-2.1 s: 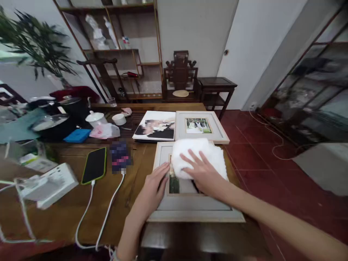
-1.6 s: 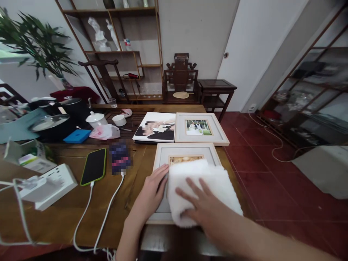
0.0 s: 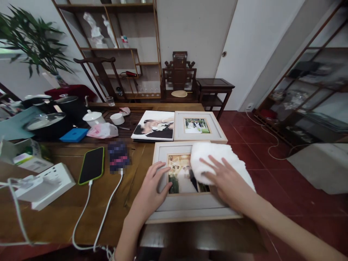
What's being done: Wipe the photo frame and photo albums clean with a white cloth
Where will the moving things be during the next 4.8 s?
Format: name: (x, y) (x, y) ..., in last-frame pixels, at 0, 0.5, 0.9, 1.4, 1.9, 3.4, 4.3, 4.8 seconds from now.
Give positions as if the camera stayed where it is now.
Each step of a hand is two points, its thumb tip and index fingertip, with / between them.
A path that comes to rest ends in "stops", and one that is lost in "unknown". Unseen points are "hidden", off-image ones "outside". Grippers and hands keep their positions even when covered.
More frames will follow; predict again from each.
white folded cloth: (220, 166) (221, 168) (241, 145) (232, 176) (226, 163) (233, 196) (176, 146) (210, 147)
right hand: (220, 184)/(200, 176) (227, 190)/(204, 183) (244, 166)/(224, 158) (232, 201)/(211, 191) (230, 181)/(210, 173) (232, 225)/(209, 217) (172, 161)/(161, 155) (211, 157)/(199, 156)

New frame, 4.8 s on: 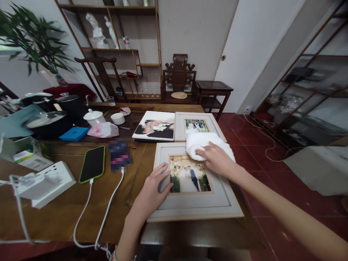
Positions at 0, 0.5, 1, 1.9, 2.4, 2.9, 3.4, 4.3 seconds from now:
white folded cloth: (209, 147) (205, 145) (222, 187) (219, 201) (204, 152) (212, 211) (190, 148) (232, 166)
left hand: (171, 183)/(173, 173) (170, 182)/(172, 168) (170, 181)/(171, 167) (170, 182)/(172, 167) (171, 183)/(172, 167) (169, 178)/(173, 169) (161, 173)/(161, 160) (170, 181)/(174, 168)
right hand: (211, 157)/(199, 155) (213, 159)/(199, 154) (229, 209)/(205, 201) (224, 233)/(198, 226) (198, 168)/(186, 160) (214, 245)/(191, 236) (182, 164)/(171, 156) (246, 173)/(235, 175)

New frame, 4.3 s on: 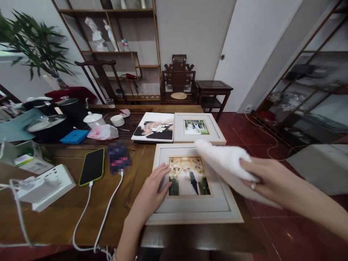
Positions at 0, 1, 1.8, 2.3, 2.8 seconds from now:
white folded cloth: (231, 167) (227, 207) (219, 175) (231, 194) (236, 218)
pale frame with golden wedding photo: (189, 177) (189, 177) (188, 183) (140, 177) (202, 143)
left hand: (169, 183)/(173, 170) (167, 180)/(169, 168) (165, 187)/(161, 181) (105, 201)/(101, 187) (167, 142)/(168, 138)
right hand: (245, 174)/(234, 176) (254, 240)/(214, 228) (230, 201)/(212, 187) (243, 224)/(226, 220) (263, 162)/(243, 161)

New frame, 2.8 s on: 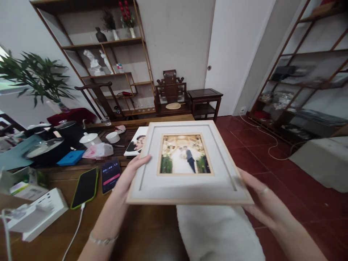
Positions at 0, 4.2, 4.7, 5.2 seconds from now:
pale frame with golden wedding photo: (185, 154) (186, 138) stops
right hand: (238, 169)/(223, 169) (225, 211)/(233, 217) (242, 230)/(242, 227) (233, 226)/(239, 212)

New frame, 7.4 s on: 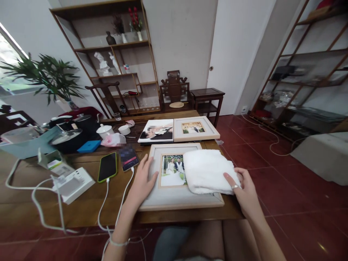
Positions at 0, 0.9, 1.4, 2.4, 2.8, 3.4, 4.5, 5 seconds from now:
white folded cloth: (210, 171) (215, 168) (217, 164) (212, 150) (212, 152) (210, 151) (209, 150) (215, 170)
left hand: (156, 170)/(154, 158) (166, 169)/(168, 161) (167, 170)/(170, 162) (168, 169)/(170, 161) (167, 169)/(169, 160) stops
right hand: (226, 176)/(232, 171) (218, 188)/(214, 185) (207, 178)/(204, 175) (215, 163)/(205, 157) (216, 165)/(206, 161) (211, 161)/(202, 156) (204, 160)/(197, 155) (212, 188)/(198, 182)

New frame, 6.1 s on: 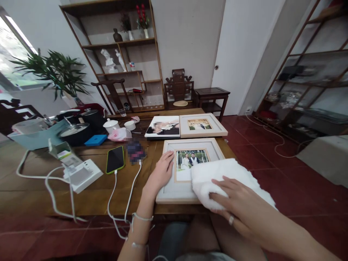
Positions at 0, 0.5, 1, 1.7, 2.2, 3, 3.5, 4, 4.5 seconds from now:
white folded cloth: (228, 185) (212, 140) (219, 185) (210, 144) (222, 190) (229, 188) (210, 146) (223, 178) (214, 146)
right hand: (220, 205)/(208, 200) (206, 148)/(199, 144) (220, 208)/(203, 204) (218, 154)/(199, 153) (238, 215)/(207, 207) (236, 214)/(205, 205) (213, 157)/(196, 149) (232, 200)/(203, 191) (213, 157)/(198, 148)

